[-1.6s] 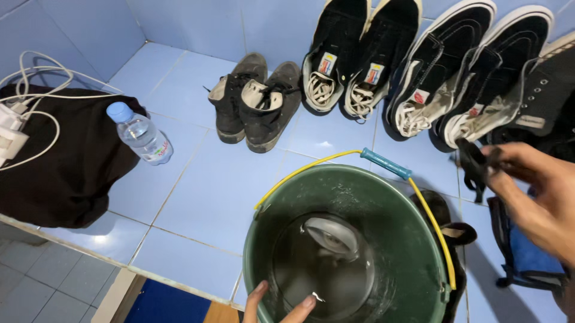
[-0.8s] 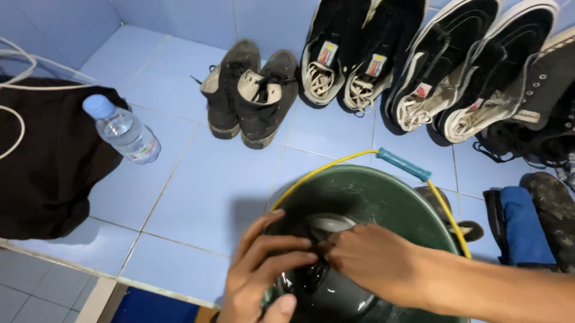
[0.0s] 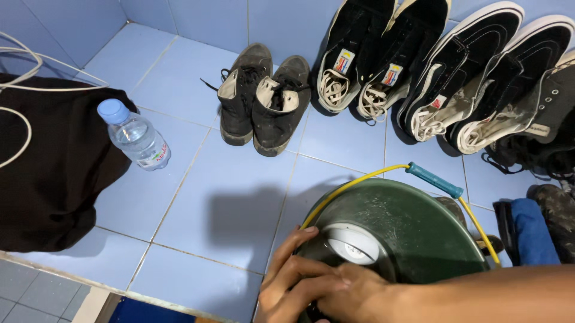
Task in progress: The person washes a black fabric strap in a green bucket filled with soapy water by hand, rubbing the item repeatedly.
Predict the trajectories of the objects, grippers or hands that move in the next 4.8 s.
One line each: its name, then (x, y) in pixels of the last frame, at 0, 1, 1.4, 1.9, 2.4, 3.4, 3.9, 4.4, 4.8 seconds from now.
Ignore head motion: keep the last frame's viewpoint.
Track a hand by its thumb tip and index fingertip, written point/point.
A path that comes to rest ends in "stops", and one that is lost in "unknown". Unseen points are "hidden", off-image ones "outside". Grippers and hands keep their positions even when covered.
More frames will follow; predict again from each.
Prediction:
black fabric strap: hidden (406, 294) (399, 297) (379, 291) (400, 305) (394, 298) (409, 301) (407, 295) (398, 302)
left hand: (333, 308)/(348, 288) outside/(400, 256) (376, 301)/(375, 315) (340, 290)/(343, 297) (381, 297)/(370, 303) outside/(425, 244) outside outside/(411, 237) outside/(367, 317)
right hand: (330, 288)/(302, 273) (416, 315)/(417, 311) (405, 320)/(424, 320) (404, 309)/(410, 301) outside/(388, 314) (410, 315)/(428, 312) outside/(454, 314) (432, 313)/(443, 306) outside/(451, 322)

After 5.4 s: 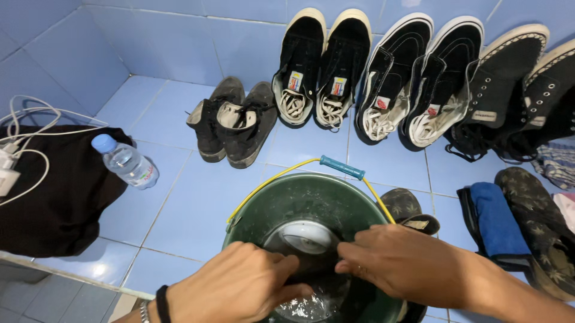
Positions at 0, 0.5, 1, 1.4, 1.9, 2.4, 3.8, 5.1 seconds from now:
black fabric strap: (316, 267) (306, 269) (283, 263) (293, 277) (307, 278) (323, 282) (326, 292) (325, 288)
left hand: (310, 296)/(276, 287) (317, 254)/(302, 271) (285, 273)/(264, 290) (284, 273)/(267, 291) (288, 283)/(265, 294) (314, 283)/(281, 297) (322, 285)/(284, 292) (310, 280)/(282, 290)
right hand: (342, 277)/(361, 276) (312, 264)/(298, 286) (294, 277)/(317, 287) (311, 289)/(330, 289) (326, 294)/(358, 282) (339, 291)/(327, 228) (341, 301)/(363, 305) (323, 306)/(316, 297)

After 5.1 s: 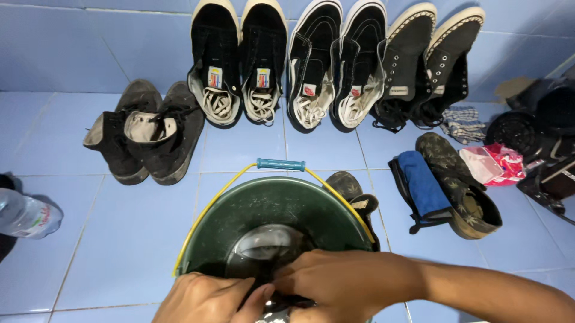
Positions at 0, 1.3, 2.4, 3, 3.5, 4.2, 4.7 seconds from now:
black fabric strap: (283, 298) (342, 290) (359, 296) (345, 278) (345, 270) (346, 258) (356, 290)
left hand: (267, 293)/(239, 312) (340, 300)/(322, 305) (339, 302)/(335, 304) (332, 280)/(325, 269) (314, 280)/(313, 297) (336, 294)/(316, 295) (336, 290)/(333, 288)
right hand: outside/(275, 312) (359, 295)/(379, 298) outside/(406, 310) (356, 306)/(326, 250) (401, 318)/(374, 310) (364, 283)/(359, 289) (385, 317)/(373, 313)

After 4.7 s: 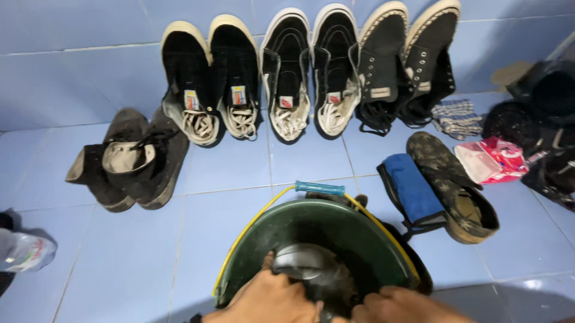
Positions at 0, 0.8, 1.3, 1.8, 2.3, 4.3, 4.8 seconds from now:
black fabric strap: (334, 310) (349, 288) (337, 309) (343, 298) (333, 320) hidden hidden
left hand: (310, 312)/(308, 309) (319, 315)/(320, 237) outside (284, 321)/(275, 319) outside outside outside
right hand: outside (377, 315)/(395, 303) (374, 320)/(379, 316) (373, 313)/(405, 307) outside/(379, 314) unknown

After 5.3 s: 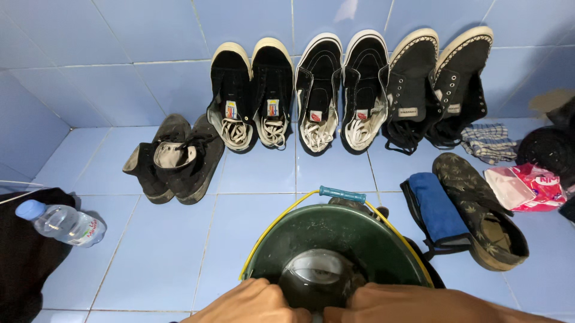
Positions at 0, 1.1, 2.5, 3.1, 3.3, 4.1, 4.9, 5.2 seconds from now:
black fabric strap: hidden (317, 312) (449, 175) (389, 169) (350, 189) (348, 213) (352, 225) (366, 266)
left hand: outside outside outside/(317, 278) (325, 203)/(304, 251) (346, 213)/(364, 234) (349, 285)/(335, 262) (371, 272)/(368, 296) (362, 305)/(327, 303)
right hand: outside outside/(312, 286) (523, 150)/(474, 160) (423, 204)/(422, 201) (473, 233)/(452, 222) (402, 207)/(396, 250) (371, 234)/(382, 276) (397, 235)/(416, 268)

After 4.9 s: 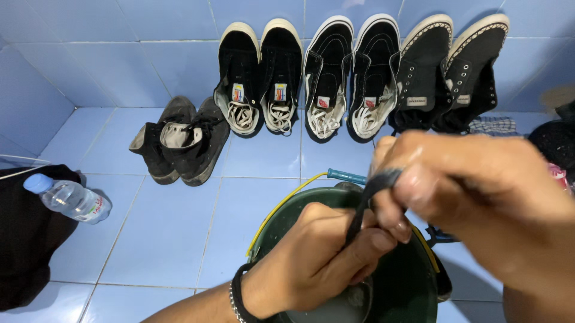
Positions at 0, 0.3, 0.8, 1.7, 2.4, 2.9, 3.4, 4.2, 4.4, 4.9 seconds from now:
black fabric strap: (368, 196) (374, 243) (437, 233) (366, 274) (419, 221) (382, 234) (358, 260) (416, 219) (409, 230) (386, 232)
left hand: (385, 241)/(378, 266) (368, 281)/(333, 279) (357, 289)/(321, 289) (404, 309)/(402, 243) (360, 296)/(338, 284) (312, 294)/(306, 265) (385, 287)/(364, 265) (313, 270)/(310, 265) (298, 274)/(293, 210) (382, 266)/(365, 258)
right hand: (392, 197)/(396, 244) (409, 211)/(424, 246) (518, 185)/(534, 202) (379, 287)/(407, 284) (489, 184)/(478, 191) (460, 205)/(439, 213) (383, 235)/(388, 247) (507, 139)/(485, 172) (472, 174)/(454, 219) (430, 219)/(419, 250)

